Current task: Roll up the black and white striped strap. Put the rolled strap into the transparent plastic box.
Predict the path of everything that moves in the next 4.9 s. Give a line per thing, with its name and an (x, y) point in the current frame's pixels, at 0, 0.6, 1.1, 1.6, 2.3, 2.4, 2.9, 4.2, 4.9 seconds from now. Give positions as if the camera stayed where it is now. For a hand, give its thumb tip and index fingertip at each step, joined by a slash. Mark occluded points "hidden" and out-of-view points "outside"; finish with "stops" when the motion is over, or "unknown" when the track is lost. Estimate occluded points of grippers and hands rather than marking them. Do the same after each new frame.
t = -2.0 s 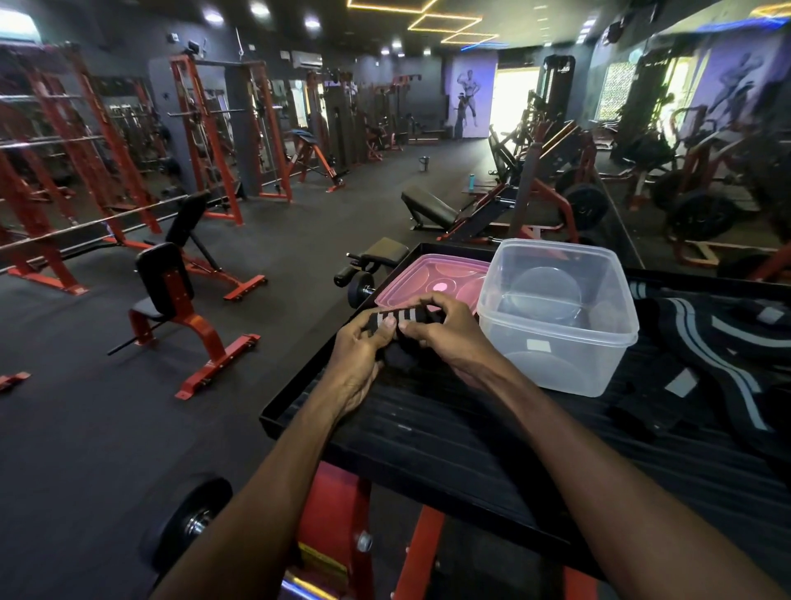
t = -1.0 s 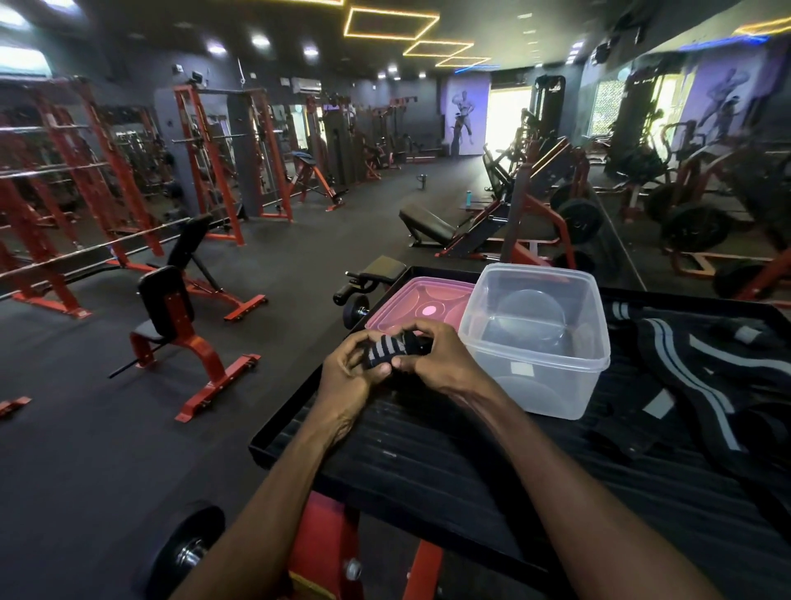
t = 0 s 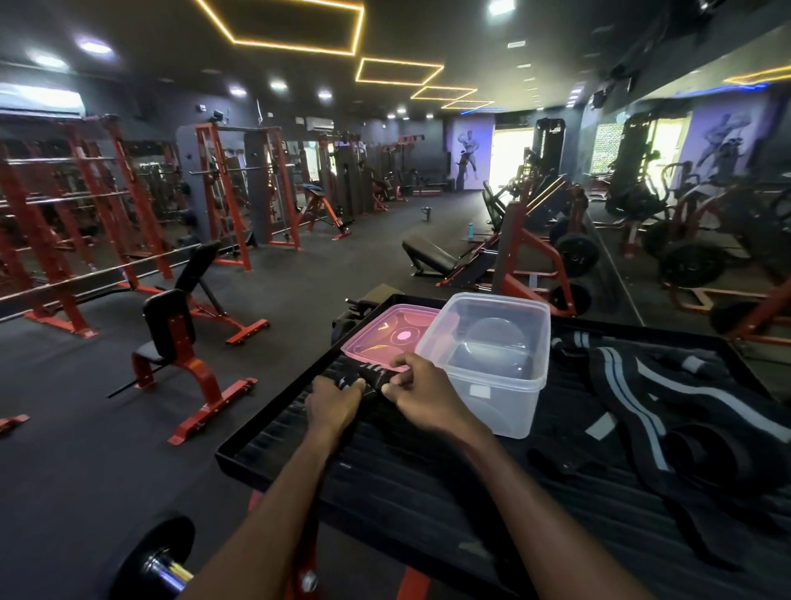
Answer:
rolled black and white striped strap: (366, 379) (360, 391) (354, 401) (354, 401) (354, 401) (354, 401) (354, 401) (354, 391) (464, 298)
rolled black and white striped strap: hidden (367, 372) (355, 372) (350, 334) (462, 317) (464, 321) (457, 326) stops
left hand: (366, 380)/(339, 388) (370, 378)/(325, 377) (339, 366)/(328, 368) (330, 328)/(337, 333) (437, 332)/(429, 330) (439, 335)/(430, 330) (436, 328)/(430, 333) (372, 371)/(358, 363) (463, 302)/(448, 279)
right hand: (385, 387)/(387, 368) (422, 403)/(416, 400) (362, 383)/(354, 361) (351, 355)/(354, 322) (448, 321)/(469, 299) (452, 326)/(472, 300) (456, 334)/(461, 315) (466, 296)/(466, 290) (471, 288)/(474, 282)

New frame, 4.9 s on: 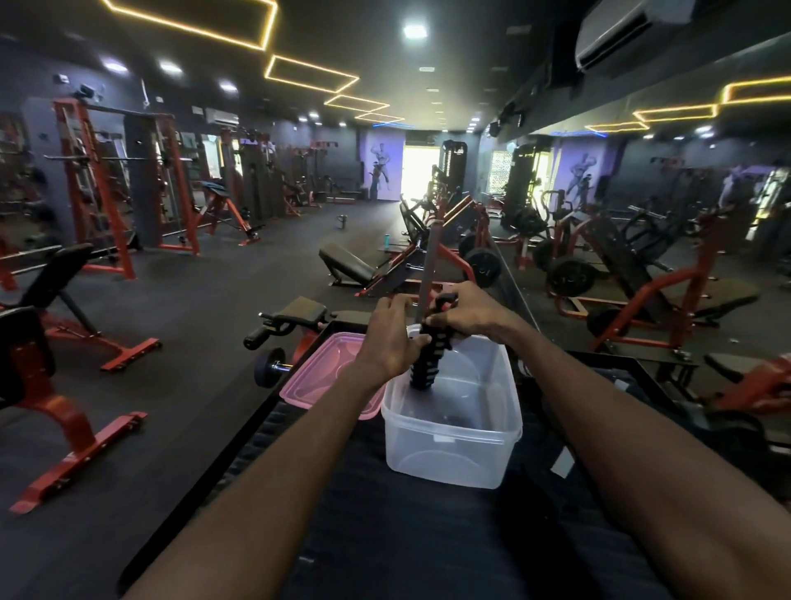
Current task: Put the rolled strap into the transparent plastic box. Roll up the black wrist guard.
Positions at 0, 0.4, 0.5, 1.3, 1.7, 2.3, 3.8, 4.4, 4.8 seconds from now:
rolled black and white striped strap: (433, 340) (423, 364) (421, 363) (450, 367) (422, 368) stops
rolled black and white striped strap: (423, 372) (452, 364) stops
black wrist guard with grey stripe: (641, 421) (641, 421) (641, 421) (641, 421) (641, 421) (659, 423) (662, 421) (669, 450) (647, 420)
left hand: (426, 341)/(408, 315) (417, 362)/(408, 345) (414, 362)/(409, 347) (445, 341)/(440, 337) (545, 372)/(547, 385) (585, 406)/(589, 419) (599, 441)/(634, 436) (619, 358)/(624, 372) (569, 303)/(573, 315)
right hand: (433, 325)/(435, 318) (449, 357)/(450, 346) (445, 357)/(447, 347) (485, 319)/(488, 322) (619, 391)/(628, 401) (714, 421)/(741, 426) (658, 412)/(647, 416) (641, 367)/(613, 382) (607, 370)/(560, 403)

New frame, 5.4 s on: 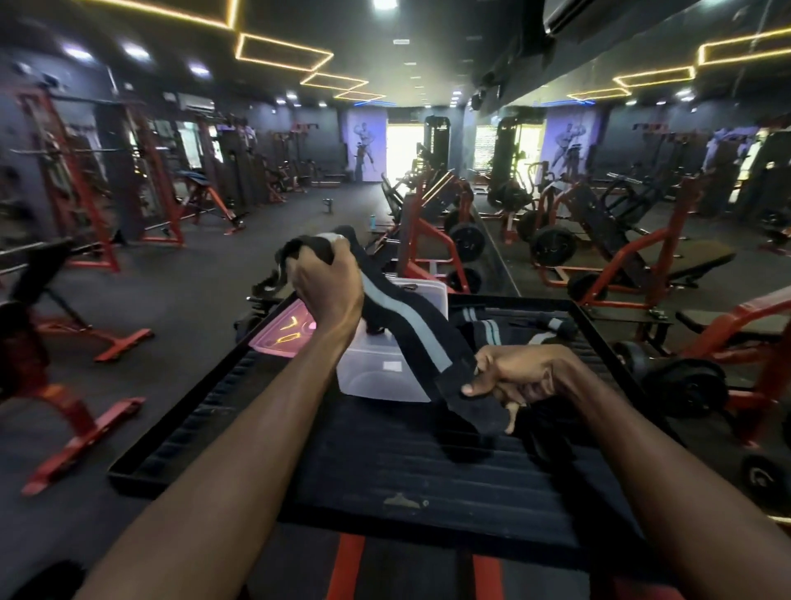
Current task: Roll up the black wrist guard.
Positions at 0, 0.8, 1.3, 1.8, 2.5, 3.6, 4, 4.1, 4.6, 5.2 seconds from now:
black wrist guard with grey stripe: (405, 319) (357, 429) (304, 419) stops
black wrist guard with grey stripe: (478, 380) (478, 380) (478, 380) (497, 375) (476, 348) (507, 397) (503, 408) (490, 408) (458, 401) (454, 389)
long black double-striped strap: (497, 336) (497, 336) (497, 336) (515, 347) (523, 344) (499, 329) (499, 329) (510, 338) (520, 329) (540, 348)
left hand: (331, 237)/(335, 251) (262, 387)/(240, 404) (431, 348)/(421, 368) (505, 397)/(478, 373) (493, 324)/(496, 328) (496, 322)/(492, 349) (506, 361)/(508, 365) (494, 364)/(491, 370) (467, 325)/(474, 331) (459, 293)/(466, 283)
right hand: (467, 399)/(477, 403) (494, 450)/(502, 451) (488, 382)/(484, 375) (517, 385)/(517, 370) (533, 369)/(542, 369) (530, 357)/(515, 353) (515, 349)/(501, 353) (518, 348)/(505, 351) (524, 356)/(519, 360) (471, 292)/(467, 286)

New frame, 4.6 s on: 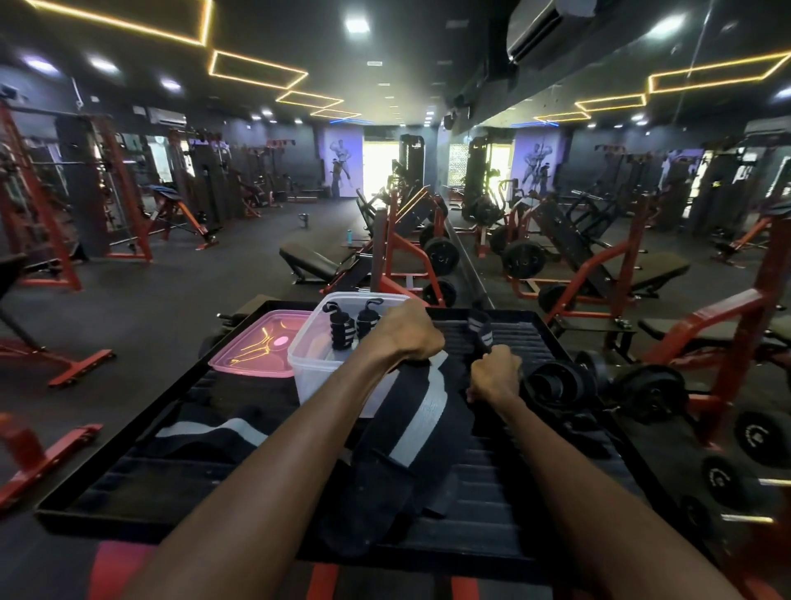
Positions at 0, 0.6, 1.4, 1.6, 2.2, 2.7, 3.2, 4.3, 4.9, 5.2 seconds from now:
black wrist guard with grey stripe: (420, 414) (415, 403) (303, 467) (287, 485) (275, 480) (253, 484) (241, 488) (229, 488) (218, 484) (235, 468)
long black double-striped strap: (483, 340) (494, 354) (507, 371) stops
left hand: (427, 337)/(435, 343) (416, 305)/(422, 296) (268, 331)/(276, 340) (245, 345)/(253, 356) (218, 360)/(216, 367) (210, 376)/(210, 365) (212, 380)/(215, 369) (213, 373)/(217, 373) (217, 378)/(216, 374) (218, 372)/(225, 372)
right hand: (486, 367)/(482, 371) (431, 305)/(427, 299) (282, 359)/(273, 344) (254, 356)/(254, 351) (237, 358)/(231, 356) (219, 369)/(211, 364) (226, 362)/(217, 366) (224, 372)/(217, 369) (218, 368)/(210, 373) (222, 371)/(218, 363)

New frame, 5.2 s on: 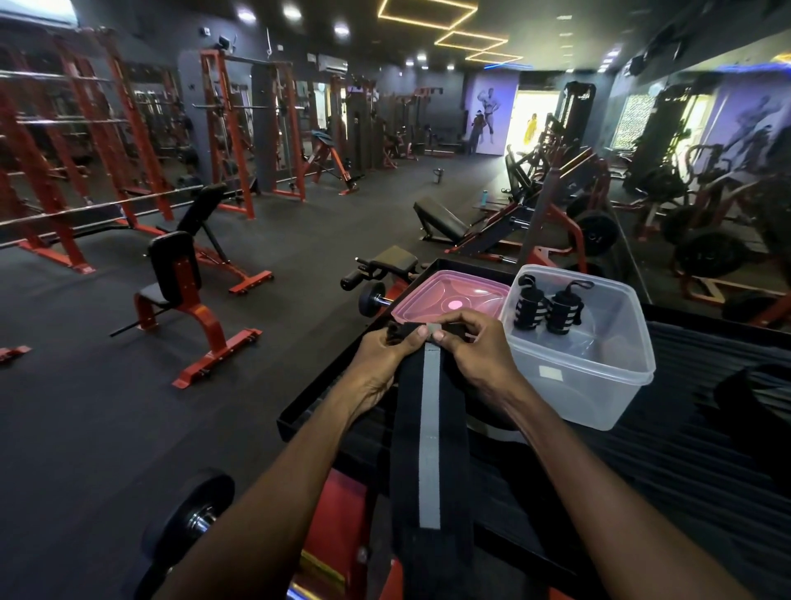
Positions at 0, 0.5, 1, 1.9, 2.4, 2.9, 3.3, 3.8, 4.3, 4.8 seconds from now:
black wrist guard with grey stripe: (430, 433) (421, 428) (414, 419) (419, 409) (420, 398) (423, 389) (429, 385) (423, 371) (426, 352) (424, 342)
left hand: (428, 333)/(427, 332) (421, 327)/(421, 328) (417, 331)/(416, 329) (417, 336)/(420, 325) (413, 328)/(415, 327) (416, 334)/(415, 326) (421, 329)/(424, 331) (419, 331)/(420, 328) (416, 334)/(419, 324) (424, 345)/(419, 323)

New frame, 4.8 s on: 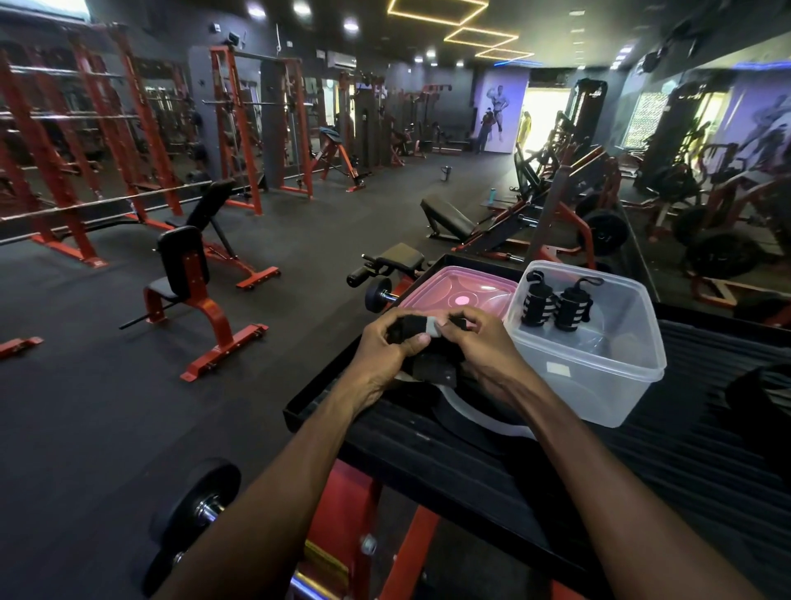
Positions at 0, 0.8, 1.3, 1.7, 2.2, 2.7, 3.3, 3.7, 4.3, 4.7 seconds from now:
black wrist guard with grey stripe: (462, 412) (462, 412) (462, 412) (462, 412) (462, 412) (462, 412) (392, 387) (348, 376) (458, 441) (496, 447)
black wrist guard with grey stripe: (431, 336) (434, 328) (429, 327) (429, 335) (432, 332) (442, 330) (446, 344) (445, 336) hidden hidden
left hand: (431, 340)/(427, 317) (434, 325)/(426, 323) (431, 336)/(412, 320) (430, 350)/(416, 325) (426, 351)/(428, 319) (366, 337)/(373, 326) (375, 375)/(361, 359) (354, 321)/(361, 299) (406, 293)/(416, 293) (439, 325)/(451, 313)
right hand: (436, 322)/(433, 319) (432, 336)/(432, 316) (436, 330)/(435, 317) (432, 333)/(433, 328) (428, 351)/(430, 327) (434, 338)/(446, 326) (438, 347)/(457, 332) (400, 372)/(410, 369) (447, 337)/(456, 340) (439, 313)/(433, 313)

